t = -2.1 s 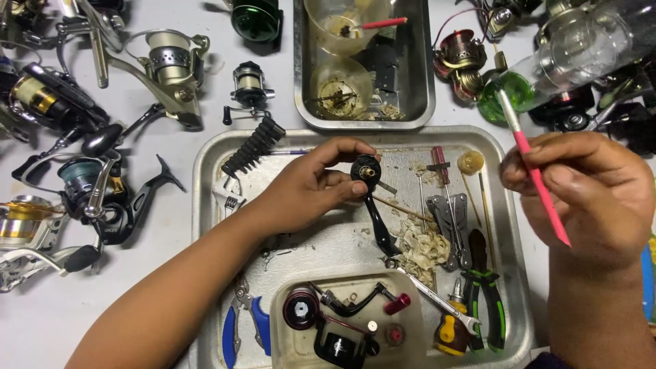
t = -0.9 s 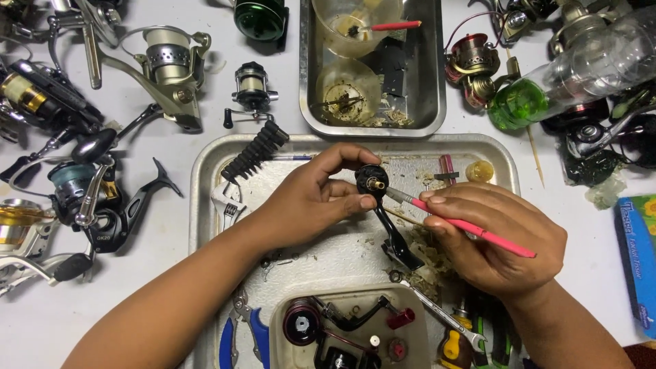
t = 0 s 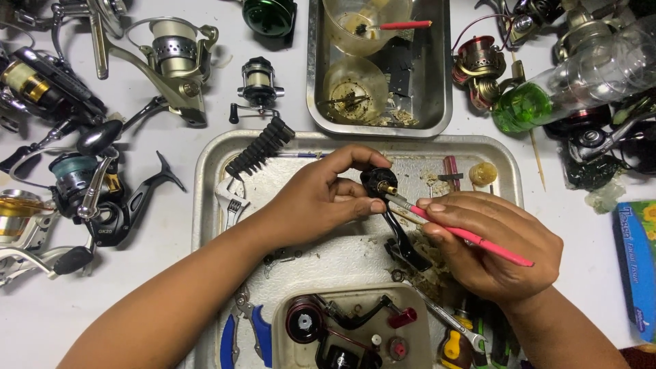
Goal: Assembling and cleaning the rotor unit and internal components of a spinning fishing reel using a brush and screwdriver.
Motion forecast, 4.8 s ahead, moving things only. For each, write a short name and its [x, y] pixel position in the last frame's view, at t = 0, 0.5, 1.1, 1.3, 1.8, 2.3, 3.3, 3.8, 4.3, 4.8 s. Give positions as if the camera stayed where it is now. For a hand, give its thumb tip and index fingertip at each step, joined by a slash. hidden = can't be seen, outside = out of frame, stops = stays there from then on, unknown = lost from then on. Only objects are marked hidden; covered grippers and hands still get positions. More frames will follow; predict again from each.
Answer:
black spinning reel body: [384, 200] [385, 200] [385, 199] [386, 199] [389, 202] [377, 189] [373, 187] [368, 194] [360, 191] [356, 190]
pink-handled paintbrush: [461, 233] [460, 233] [470, 228] [466, 229] [598, 242] [593, 184] [507, 228] hidden hidden hidden
left hand: [380, 209]/[387, 171] [381, 212]/[387, 173] [381, 209]/[386, 169] [381, 209]/[385, 171] [380, 209]/[385, 172] [367, 197]/[367, 160] [371, 191]/[367, 156] [380, 199]/[382, 166] [378, 196]/[381, 162] [376, 194]/[380, 158]
right hand: [428, 224]/[436, 215] [429, 226]/[433, 215] [444, 217]/[448, 210] [438, 219]/[443, 215] [563, 226]/[562, 223] [574, 180]/[574, 171] [519, 232]/[507, 221] [403, 187]/[408, 184] [392, 188]/[397, 179] [390, 183]/[388, 184]

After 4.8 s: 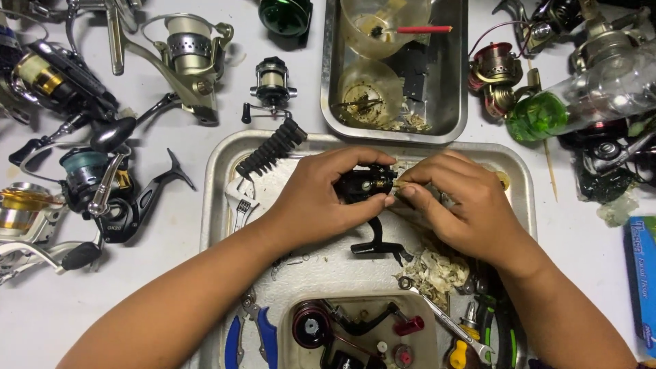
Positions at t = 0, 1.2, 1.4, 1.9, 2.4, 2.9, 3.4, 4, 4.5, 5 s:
black spinning reel body: [368, 195] [385, 186] [388, 189] [391, 200] [386, 179] [381, 192] [372, 187] [372, 189] [364, 186] [364, 185]
pink-handled paintbrush: hidden hidden hidden hidden hidden hidden [513, 240] [559, 225] [557, 188] [555, 186]
left hand: [388, 200]/[393, 163] [390, 215]/[397, 145] [390, 221]/[399, 140] [394, 238]/[410, 159] [391, 197]/[392, 127] [391, 198]/[402, 171] [375, 183]/[381, 159] [371, 175]/[390, 148] [367, 171]/[387, 154] [366, 166]/[383, 155]
right hand: [403, 190]/[401, 190] [410, 172]/[405, 166] [409, 182]/[411, 171] [409, 193]/[409, 182] [418, 176]/[420, 168] [412, 196]/[413, 183] [521, 237]/[521, 220] [556, 216]/[547, 216] [539, 191]/[540, 188] [537, 187]/[538, 186]

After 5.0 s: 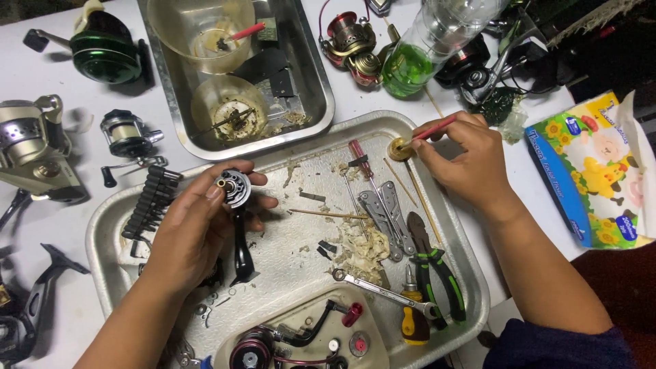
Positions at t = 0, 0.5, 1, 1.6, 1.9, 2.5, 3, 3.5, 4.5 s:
black spinning reel body: [237, 205] [241, 205] [241, 206] [249, 207] [254, 208] [258, 205] [255, 206] [237, 198] [232, 198]
pink-handled paintbrush: [428, 132] [431, 128] [437, 115] [428, 131] [334, 151] [338, 154] [342, 167] [358, 173] [344, 180]
left hand: [223, 189]/[251, 167] [226, 190]/[256, 168] [228, 191]/[257, 168] [234, 192]/[264, 169] [237, 194]/[266, 172] [233, 192]/[261, 168] [235, 196]/[259, 168] [234, 195]/[242, 160] [233, 200]/[232, 159]
right hand: [415, 139]/[416, 137] [418, 139]/[417, 132] [422, 122]/[430, 127] [404, 140]/[406, 135] [320, 164]/[315, 153] [322, 167]/[323, 153] [321, 178]/[327, 165] [338, 176]/[341, 169] [318, 185]/[320, 180]

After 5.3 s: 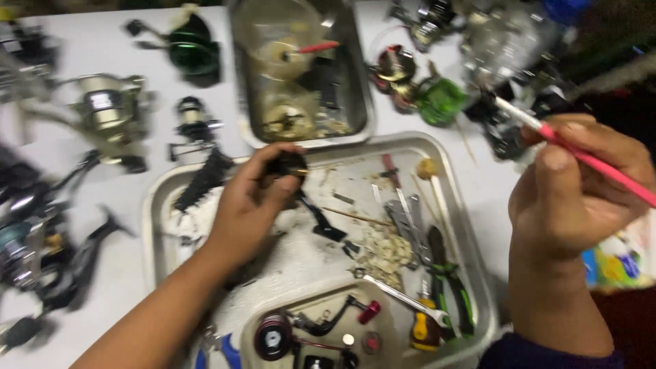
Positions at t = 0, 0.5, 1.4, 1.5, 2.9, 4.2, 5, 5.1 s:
black spinning reel body: [295, 179] [271, 167] [283, 167] [286, 171] [290, 193] [296, 200] [303, 199] [312, 199]
pink-handled paintbrush: [574, 152] [476, 214] [427, 209] [410, 188] [410, 188] [410, 188] hidden hidden
left hand: [294, 178]/[297, 152] [258, 159]/[266, 136] [274, 164]/[273, 139] [286, 174]/[280, 146] [315, 204]/[301, 169] [315, 207]/[302, 167] [305, 193]/[314, 168] [300, 187]/[318, 170]
right hand: [552, 145]/[569, 136] [452, 198]/[453, 196] [440, 199]/[430, 193] [445, 199]/[441, 187] [319, 190]/[323, 182] [329, 195]/[329, 193] [330, 190]/[333, 177] [332, 190]/[335, 177]

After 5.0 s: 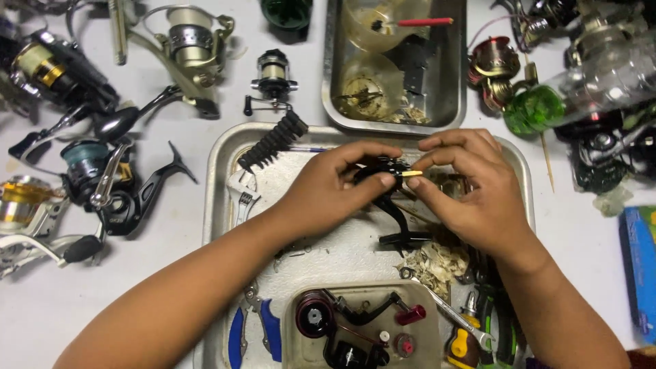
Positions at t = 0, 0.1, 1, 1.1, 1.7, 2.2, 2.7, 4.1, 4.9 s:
black spinning reel body: [381, 184] [390, 186] [395, 192] [400, 190] [402, 188] [395, 184] [397, 184] [397, 196] [395, 194]
left hand: [392, 179]/[402, 154] [384, 171]/[403, 157] [384, 173]/[402, 158] [389, 182]/[408, 156] [389, 178]/[408, 156] [376, 159]/[399, 152] [381, 158]/[400, 152] [395, 180]/[406, 165] [389, 173]/[401, 165]
right hand: [411, 181]/[419, 168] [414, 182]/[420, 169] [420, 180]/[416, 172] [423, 175]/[417, 171] [420, 180]/[420, 172] [420, 180]/[417, 173] [418, 179]/[415, 175] [410, 189]/[396, 179] [405, 192]/[399, 180]

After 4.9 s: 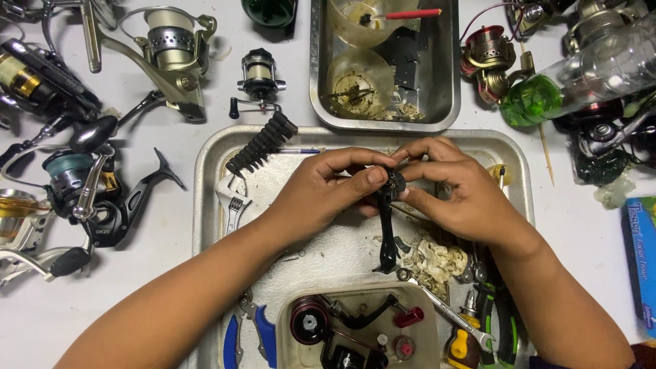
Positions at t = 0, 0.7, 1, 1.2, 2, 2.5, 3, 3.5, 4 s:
black spinning reel body: [388, 197] [388, 198] [388, 198] [387, 198] [378, 181] [368, 168] [381, 159] [413, 186] [383, 165]
thin wooden stick: [410, 215] [410, 215] [410, 215] [410, 215] [410, 215] [401, 202] [470, 153] [471, 91] [521, 126]
left hand: [380, 177]/[394, 167] [384, 182]/[397, 170] [383, 182]/[395, 170] [383, 182]/[395, 170] [367, 165]/[376, 146] [357, 145]/[363, 123] [361, 165]/[350, 111] [373, 187]/[378, 134] [350, 157]/[352, 155]
right hand: [399, 194]/[392, 181] [399, 195]/[398, 182] [397, 194]/[393, 180] [396, 193]/[391, 181] [510, 203]/[504, 199] [423, 228]/[419, 210] [465, 191]/[454, 181] [464, 149]/[470, 115] [522, 152]/[565, 88]

